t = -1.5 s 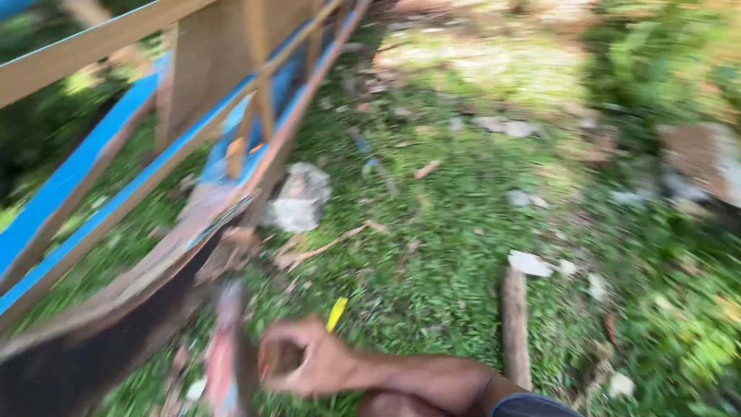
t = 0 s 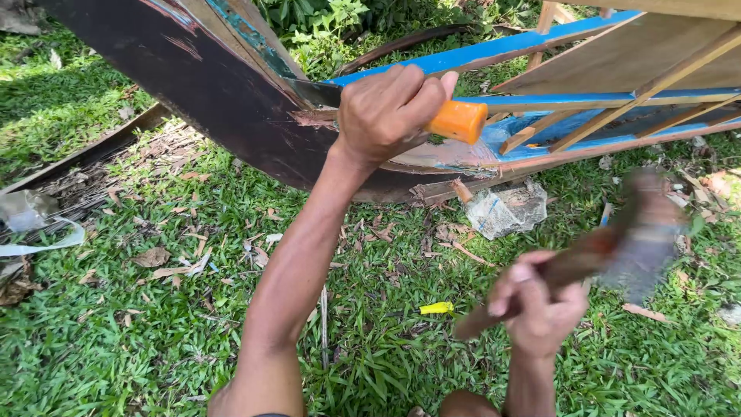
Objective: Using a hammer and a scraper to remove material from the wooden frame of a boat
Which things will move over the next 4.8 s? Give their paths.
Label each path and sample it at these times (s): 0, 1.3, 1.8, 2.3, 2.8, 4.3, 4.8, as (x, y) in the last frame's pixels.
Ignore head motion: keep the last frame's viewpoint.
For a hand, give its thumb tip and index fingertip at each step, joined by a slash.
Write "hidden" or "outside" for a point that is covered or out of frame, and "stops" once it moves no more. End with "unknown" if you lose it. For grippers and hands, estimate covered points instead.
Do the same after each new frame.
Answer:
claw hammer with wooden handle: (585, 257) (485, 196) (555, 176) (677, 202) (554, 140) (691, 195) (490, 128)
scraper with orange handle: (388, 107) (342, 190) (384, 96) (386, 80) (389, 71) (385, 69) (385, 45)
left hand: (457, 77)/(422, 102) (398, 165)/(377, 170) (455, 78)/(422, 94) (443, 54)/(421, 70) (422, 59)/(427, 54) (424, 56)/(429, 54) (413, 33)/(421, 34)
right hand: (520, 268)/(522, 265) (454, 214)/(469, 223) (494, 202)/(508, 221) (602, 162)/(588, 191) (509, 155)/(502, 184) (617, 174)/(632, 200) (479, 156)/(500, 161)

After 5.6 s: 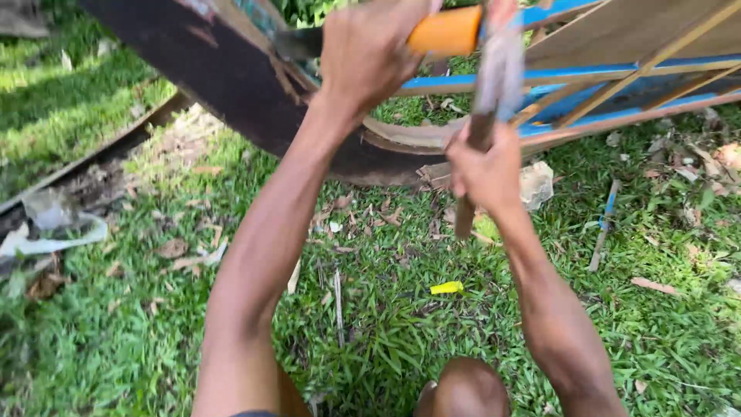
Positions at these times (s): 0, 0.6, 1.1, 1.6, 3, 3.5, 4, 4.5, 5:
claw hammer with wooden handle: (485, 116) (554, 114) (681, 99) (490, 71) (653, 69) (592, 55) (483, 32) (486, 84) (585, 78)
scraper with orange handle: (387, 36) (389, 41) (376, 0) hidden hidden hidden hidden (288, 101) outside
right hand: (465, 136)/(463, 148) (492, 146)/(512, 162) (635, 78)/(605, 112) (451, 108)/(470, 116) (654, 14)/(611, 51) (510, 58)/(516, 67) (473, 55)/(475, 77) (449, 111)/(472, 123) (514, 108)/(535, 137)

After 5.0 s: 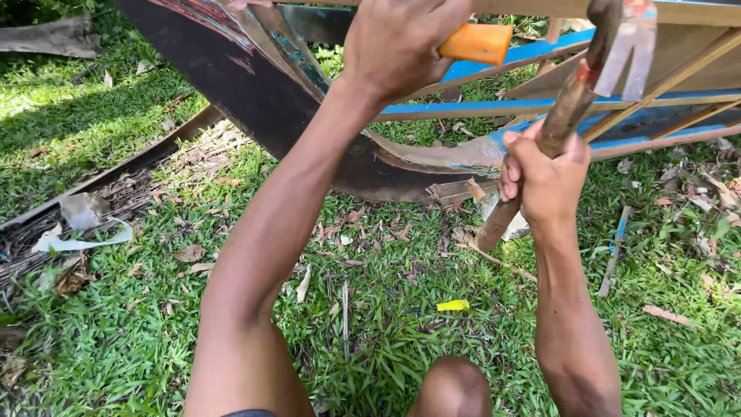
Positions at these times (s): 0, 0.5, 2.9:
claw hammer with wooden handle: (567, 110) (574, 114) (474, 101)
scraper with orange handle: (399, 32) (386, 29) (360, 20)
left hand: (441, 31)/(449, 23) (433, 20)/(441, 12) (400, 7)/(389, 27)
right hand: (505, 134)/(524, 160) (512, 139)/(530, 162) (447, 126)/(466, 135)

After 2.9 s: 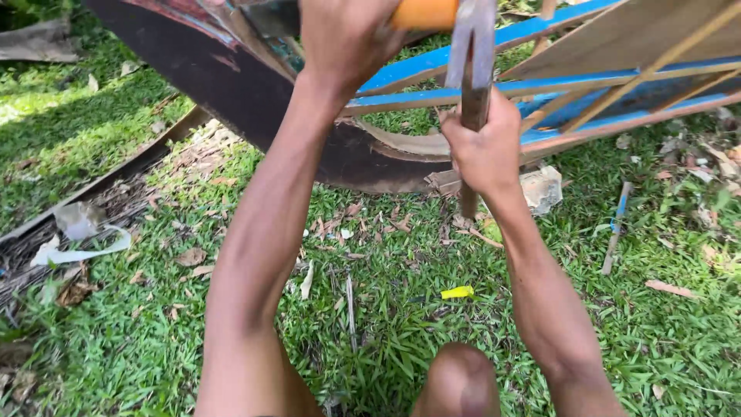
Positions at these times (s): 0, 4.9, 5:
claw hammer with wooden handle: (475, 93) (472, 335) (472, 329)
right hand: (447, 120)/(467, 128) (471, 294)/(459, 312) (470, 293)/(458, 311)

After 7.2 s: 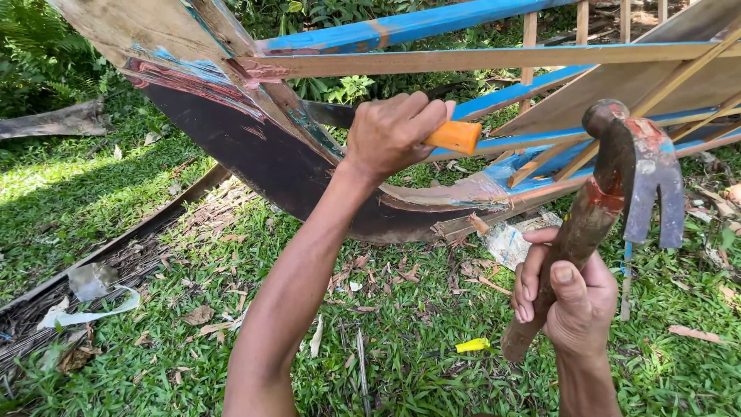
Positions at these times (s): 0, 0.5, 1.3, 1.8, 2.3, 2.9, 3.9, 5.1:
claw hammer with wooden handle: (586, 222) (584, 170) (601, 171) (569, 175) (485, 155) (510, 171) (578, 164) (535, 149)
scraper with orange handle: (396, 125) (396, 115) (395, 105) (388, 104) (388, 100) (377, 157) (388, 118) (385, 93)
left hand: (452, 106)/(426, 122) (445, 91)/(428, 103) (444, 79)/(433, 88) (428, 82)/(425, 88) (427, 84)/(425, 82) (418, 144)/(410, 150) (444, 102)/(429, 109) (414, 73)/(417, 77)
right hand: (559, 266)/(529, 238) (531, 208)/(512, 203) (576, 186)/(545, 188) (524, 184)/(507, 187) (467, 177)/(460, 210) (494, 190)/(478, 209) (547, 186)/(527, 196) (504, 165)/(495, 178)

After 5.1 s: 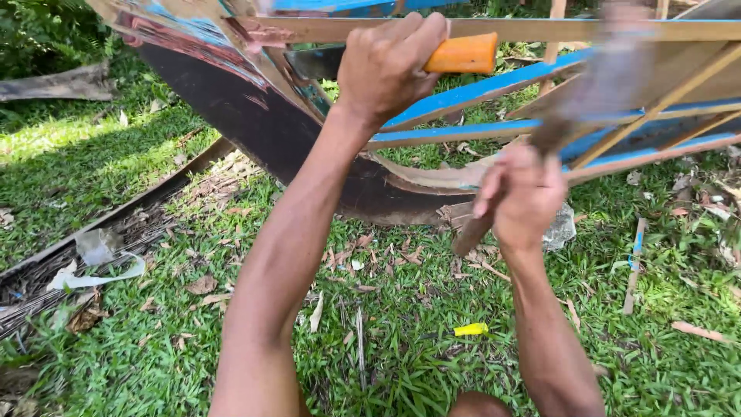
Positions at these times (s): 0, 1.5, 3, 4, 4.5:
claw hammer with wooden handle: (556, 130) (550, 141) (499, 141) (503, 227) (365, 318)
scraper with orange handle: (394, 59) (392, 77) (360, 136) (216, 120) (236, 128)
left hand: (428, 36)/(431, 42) (431, 71)/(433, 74) (424, 100)/(398, 128) (206, 91)/(211, 99) (240, 103)/(226, 114)
right hand: (519, 146)/(507, 160) (522, 164)/(507, 178) (478, 160)/(468, 178) (494, 252)/(480, 244) (388, 350)/(403, 300)

